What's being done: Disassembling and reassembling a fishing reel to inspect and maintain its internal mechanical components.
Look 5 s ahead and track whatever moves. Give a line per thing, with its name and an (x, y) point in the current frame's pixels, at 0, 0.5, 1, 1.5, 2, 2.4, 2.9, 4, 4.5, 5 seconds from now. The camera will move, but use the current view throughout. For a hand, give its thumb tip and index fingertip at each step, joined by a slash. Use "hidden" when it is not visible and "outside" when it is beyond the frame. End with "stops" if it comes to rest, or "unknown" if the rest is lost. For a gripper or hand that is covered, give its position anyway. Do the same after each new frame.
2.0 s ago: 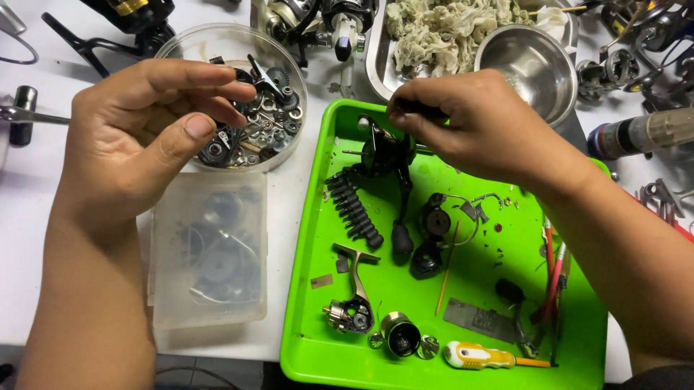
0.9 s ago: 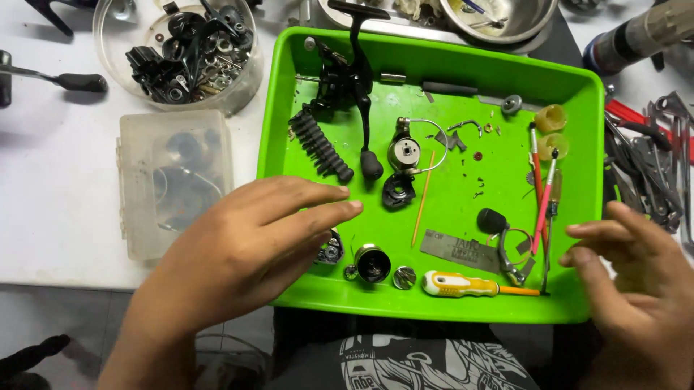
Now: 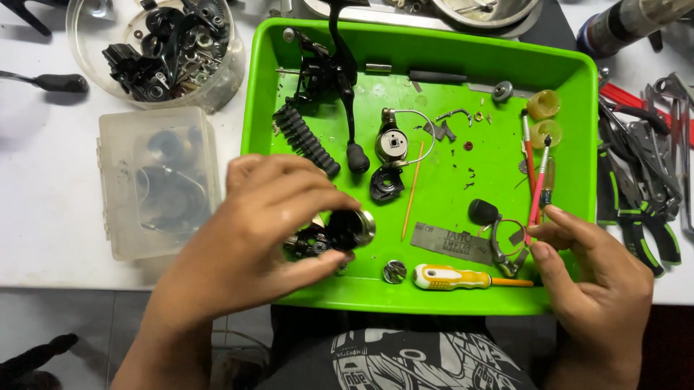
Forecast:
black and gold reel spool: (350, 227) (335, 202) (373, 235) (372, 238) (365, 252) (365, 263) hidden (367, 261) stops
yellow and white screwdriver: (461, 278) (461, 278) (448, 276) (560, 236) outside (459, 300) (465, 275) stops
gray printed sandpaper strip: (451, 244) (451, 244) (451, 244) (451, 244) (451, 244) (451, 244) (453, 241) (500, 248) (474, 239) (474, 239)
left hand: (347, 260)/(355, 211) (320, 201)/(343, 180) (371, 259)/(381, 218) (366, 261)/(378, 226) (353, 277)/(376, 238) (355, 280)/(377, 253) (390, 259)/(417, 234) (416, 131)/(433, 116) (408, 124)/(428, 86) (418, 106)/(425, 84)
right hand: (536, 243)/(551, 209) (533, 244)/(548, 208) (444, 304)/(438, 254) (582, 247)/(551, 205) outside (468, 305)/(454, 273) (482, 245)/(492, 233) (527, 243)/(519, 224) (511, 209)/(533, 220) (482, 143)/(494, 142)

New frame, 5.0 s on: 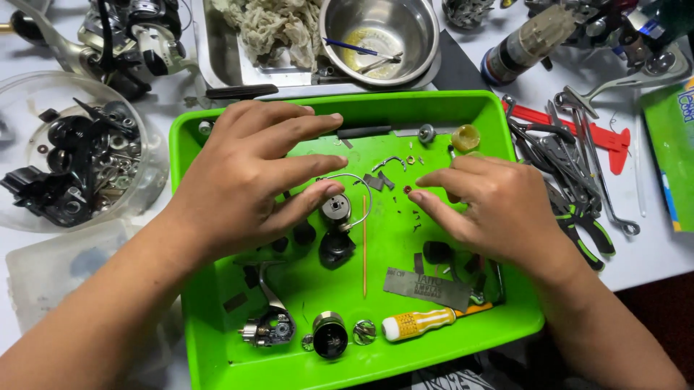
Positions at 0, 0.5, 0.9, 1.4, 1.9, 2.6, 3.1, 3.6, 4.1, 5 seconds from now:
open silver reel body: (271, 328) (271, 328) (271, 328) (271, 328) (271, 328) (271, 328) (271, 328) (255, 307) (396, 189) (376, 134)
left hand: (339, 187)/(341, 164) (312, 154)/(330, 115) (255, 107)/(247, 62) (204, 83)/(219, 40) (225, 96)/(240, 58) (256, 124)/(268, 89) (268, 133)/(288, 105) (274, 136)/(300, 113) (299, 125)/(319, 74) (372, 163)/(377, 81)
right hand: (413, 194)/(424, 189) (425, 194)/(412, 169) (469, 175)/(432, 159) (484, 205)/(439, 181) (515, 183)/(540, 134) (450, 245)/(447, 216) (280, 336)/(258, 303) (267, 314)/(275, 320) (399, 209)/(389, 175) (382, 161)/(371, 119)

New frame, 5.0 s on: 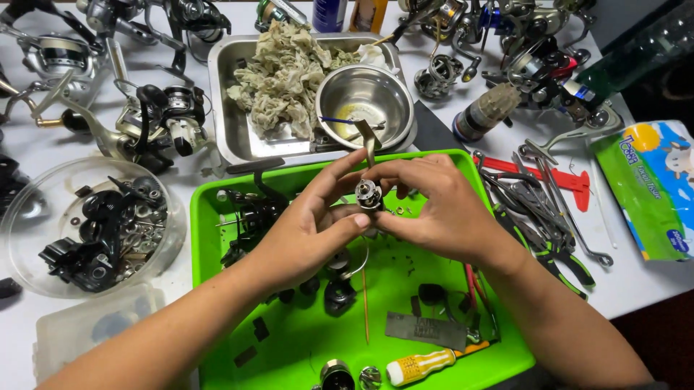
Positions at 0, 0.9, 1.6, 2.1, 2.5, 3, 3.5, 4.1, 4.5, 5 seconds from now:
open silver reel body: (369, 194) (367, 190) (368, 186) (368, 187) (367, 187) (364, 193) (355, 200) (359, 198) (362, 199) (366, 201)
left hand: (366, 219)/(366, 153) (357, 208)/(361, 168) (352, 206)/(354, 158) (355, 209)/(354, 158) (355, 210)/(352, 158) (363, 220)/(361, 173) (362, 222)/(364, 185) (371, 220)/(372, 181) (374, 219)/(376, 182) (375, 220)/(377, 185)
right hand: (375, 216)/(363, 181) (370, 213)/(368, 169) (374, 209)/(380, 155) (379, 206)/(379, 157) (381, 205)/(380, 158) (379, 205)/(380, 157) (382, 209)/(377, 161) (427, 262)/(430, 256) (419, 273)/(422, 267) (418, 264)/(421, 260)

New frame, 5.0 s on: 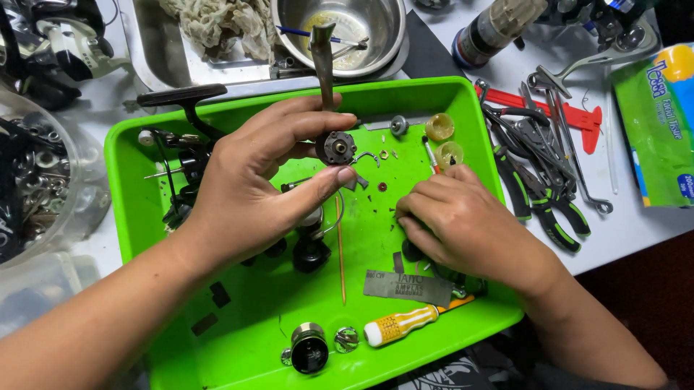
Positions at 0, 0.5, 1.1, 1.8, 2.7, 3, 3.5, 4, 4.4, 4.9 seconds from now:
open silver reel body: (337, 146) (339, 148) (333, 145) (336, 144) (338, 145) (338, 148) (341, 165) (342, 167) (338, 165) (337, 152)
left hand: (348, 172)/(351, 124) (350, 172)/(350, 127) (346, 170)/(348, 120) (348, 170)/(348, 119) (349, 172)/(351, 122) (349, 173)/(352, 124) (350, 184)/(354, 137) (349, 189)/(354, 136) (345, 188)/(349, 130) (346, 177)/(326, 112)
right hand: (402, 219)/(405, 215) (408, 208)/(414, 207) (381, 203)/(384, 195) (381, 187)/(384, 186) (390, 190)/(389, 186) (405, 178)/(390, 170) (458, 127)/(451, 111) (448, 143)/(438, 133) (449, 140)/(439, 128) (442, 142)/(434, 130)

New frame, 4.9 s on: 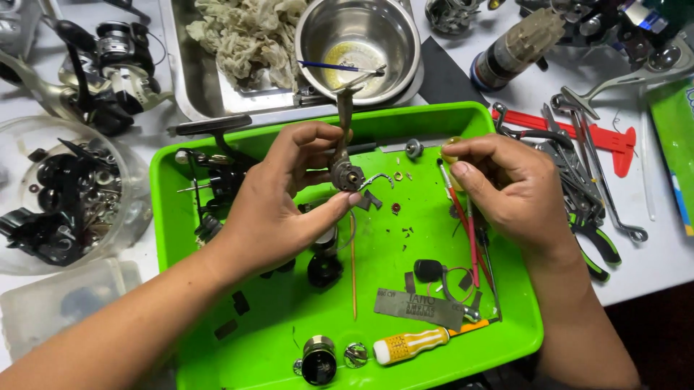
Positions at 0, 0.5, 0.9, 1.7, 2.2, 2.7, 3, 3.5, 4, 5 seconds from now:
open silver reel body: (349, 175) (350, 177) (348, 174) (347, 174) (334, 167) (289, 129) (274, 126) (272, 134) (278, 140) (296, 150)
dark metal tweezers: (374, 146) (374, 146) (374, 146) (374, 146) (374, 146) (374, 146) (374, 146) (368, 153) (361, 160) (379, 151)
left hand: (357, 198)/(340, 138) (356, 197)/(345, 159) (354, 194)/(345, 158) (353, 196)/(345, 160) (342, 193)/(331, 151) (306, 159)/(275, 114) (293, 158)/(259, 111) (291, 168)/(260, 117) (298, 171)/(267, 122) (308, 176)/(284, 136)
right hand: (455, 165)/(447, 153) (453, 166)/(446, 154) (454, 166)/(447, 154) (454, 165)/(446, 152) (476, 153)/(471, 139) (475, 152)/(474, 133) (371, 170)/(364, 153) (368, 156)/(374, 141) (368, 166)/(361, 150) (420, 210)/(433, 211)

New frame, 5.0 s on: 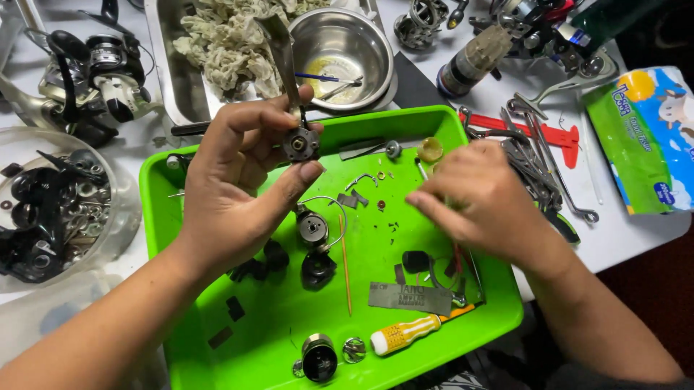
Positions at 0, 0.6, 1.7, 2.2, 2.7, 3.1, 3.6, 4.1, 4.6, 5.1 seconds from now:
open silver reel body: (300, 144) (310, 152) (318, 160) (316, 162) (313, 163) (312, 162) (311, 163) (303, 156) (290, 175) (176, 181)
small amber-handled screwdriver: (459, 222) (459, 222) (459, 222) (459, 222) (459, 222) (476, 217) (469, 221) (449, 218) stops
green and black pliers: hidden (497, 184) (497, 184) (497, 184) (497, 184) (497, 184) (497, 184) (497, 184) (524, 171) (514, 174)
left hand: (312, 169)/(290, 130) (320, 175)/(302, 139) (325, 188)/(309, 147) (323, 191)/(306, 149) (319, 187)/(300, 150) (318, 190)/(298, 148) (318, 192)/(298, 151) (306, 184)/(289, 142) (284, 214)/(288, 172) (170, 126)/(182, 122)
right hand: (409, 203)/(420, 204) (507, 234)/(505, 201) (482, 250)/(471, 244) (482, 257)/(469, 252) (471, 254)/(478, 264) (504, 252)/(509, 261) (499, 258)/(505, 269) (556, 205)/(568, 192) (537, 209)/(543, 196) (525, 212)/(525, 190)

